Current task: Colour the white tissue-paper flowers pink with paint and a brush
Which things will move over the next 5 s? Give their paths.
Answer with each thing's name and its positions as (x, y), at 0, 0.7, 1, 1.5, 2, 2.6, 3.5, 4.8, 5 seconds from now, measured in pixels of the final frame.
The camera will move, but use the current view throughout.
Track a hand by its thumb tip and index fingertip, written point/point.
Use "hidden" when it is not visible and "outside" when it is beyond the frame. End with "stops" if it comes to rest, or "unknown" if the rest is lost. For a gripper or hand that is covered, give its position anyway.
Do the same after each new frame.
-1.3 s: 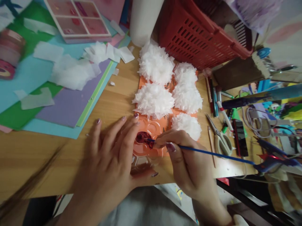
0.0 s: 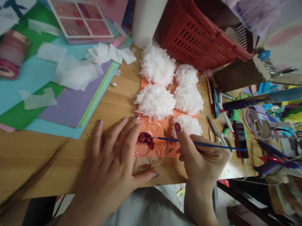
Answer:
thin blue paintbrush: (198, 143) (200, 145) (196, 134) (194, 126) (196, 132) (199, 154) (209, 175) (214, 165) (203, 179)
left hand: (150, 159)/(142, 125) (156, 161)/(143, 123) (154, 160)/(142, 123) (156, 161)/(142, 123) (156, 161)/(140, 124) (157, 162)/(139, 124) (153, 160)/(143, 124) stops
right hand: (178, 127)/(179, 154) (162, 141)/(159, 145) (159, 138)/(158, 145) (157, 134)/(158, 144) (159, 134)/(156, 139) (163, 146)/(155, 143) (171, 161)/(163, 157) (175, 155)/(172, 148) (161, 157)/(157, 152)

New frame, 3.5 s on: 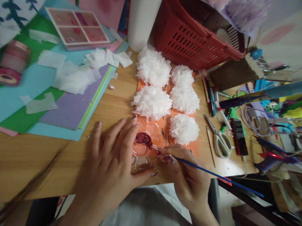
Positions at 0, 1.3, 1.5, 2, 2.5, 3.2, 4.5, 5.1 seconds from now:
thin blue paintbrush: (205, 171) (209, 161) (199, 174) (178, 184) (178, 185) (172, 187) (192, 158) (195, 156)
left hand: (152, 159)/(140, 124) (152, 159)/(140, 123) (150, 160)/(139, 123) (150, 159)/(137, 126) (150, 160)/(138, 126) (152, 164)/(136, 125) (149, 170)/(139, 127) (120, 52)/(118, 52)
right hand: (169, 160)/(161, 156) (172, 154)/(169, 147) (159, 156)/(154, 150) (158, 164)/(147, 160) (160, 168)/(148, 164) (157, 172)/(147, 169) (210, 178)/(180, 155) unknown

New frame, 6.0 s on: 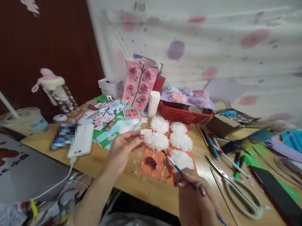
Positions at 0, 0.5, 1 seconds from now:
thin blue paintbrush: (189, 182) (186, 196) (192, 187)
small white tissue scrap: (146, 135) (158, 162) (151, 152)
left hand: (145, 138)/(142, 135) (156, 163)/(154, 160) (151, 151)/(147, 147)
right hand: (199, 191)/(185, 181) (196, 197)/(183, 188) (203, 185)/(192, 179)

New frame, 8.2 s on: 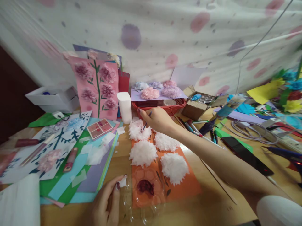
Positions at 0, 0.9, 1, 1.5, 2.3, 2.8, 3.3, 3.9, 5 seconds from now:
thin blue paintbrush: (148, 121) (191, 147) (197, 150) (246, 172) (247, 199) outside hidden outside (191, 218)
small white tissue scrap: (123, 182) (121, 170) (119, 185) (210, 204) (222, 195) (169, 187) (129, 180) (177, 195) (158, 185)
left hand: (117, 187)/(121, 179) (119, 173)/(118, 165) (120, 179)/(121, 178) (248, 194)/(247, 196) (232, 178)/(214, 171) (177, 175)/(184, 172) (122, 177)/(128, 168) (190, 206)/(164, 163) (166, 189)/(148, 167)
right hand: (138, 109)/(144, 125) (196, 119)/(198, 144) (211, 120)/(212, 145) (280, 148)/(267, 171) (213, 211)/(208, 178) (259, 187)/(253, 189) unknown

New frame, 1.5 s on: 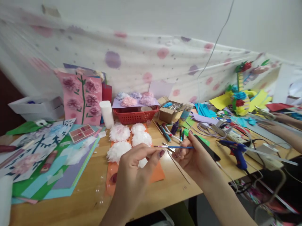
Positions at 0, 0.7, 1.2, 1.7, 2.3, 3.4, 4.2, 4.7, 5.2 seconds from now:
thin blue paintbrush: (176, 147) (173, 162) (199, 158) outside (174, 192) (145, 188) (145, 192) (148, 190) (144, 190)
small white tissue scrap: (143, 162) (155, 160) (125, 161) (99, 162) (131, 167) (121, 164) (120, 174) (122, 172) (121, 175)
left hand: (162, 152)/(164, 155) (156, 145)/(158, 149) (126, 148)/(140, 153) (92, 158)/(99, 155) (134, 168)/(128, 150) (123, 162)/(117, 155) (119, 168)/(107, 152) (120, 167)/(112, 157) (119, 168)/(111, 160)
right hand: (188, 129)/(185, 145) (152, 173)/(153, 154) (176, 153)/(177, 156) (269, 186)/(288, 193) (190, 204)/(173, 201) (156, 186)/(152, 209) (151, 188)/(147, 214) (151, 195)/(150, 199) (148, 194)/(148, 205)

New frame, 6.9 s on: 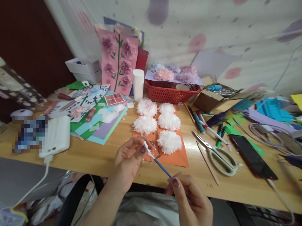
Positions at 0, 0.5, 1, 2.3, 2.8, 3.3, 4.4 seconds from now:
thin blue paintbrush: (167, 173) (167, 173) hidden (194, 150) stops
small white tissue scrap: (147, 147) (145, 149) (142, 148) hidden (115, 133) stops
left hand: (147, 147)/(146, 147) (145, 148)/(143, 150) (140, 146)/(138, 150) unknown

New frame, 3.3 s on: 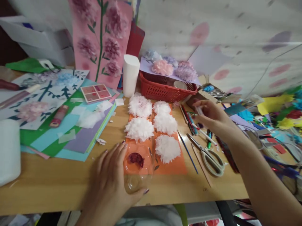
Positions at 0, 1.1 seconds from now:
left hand: (138, 179)/(127, 145) (138, 183)/(126, 157)

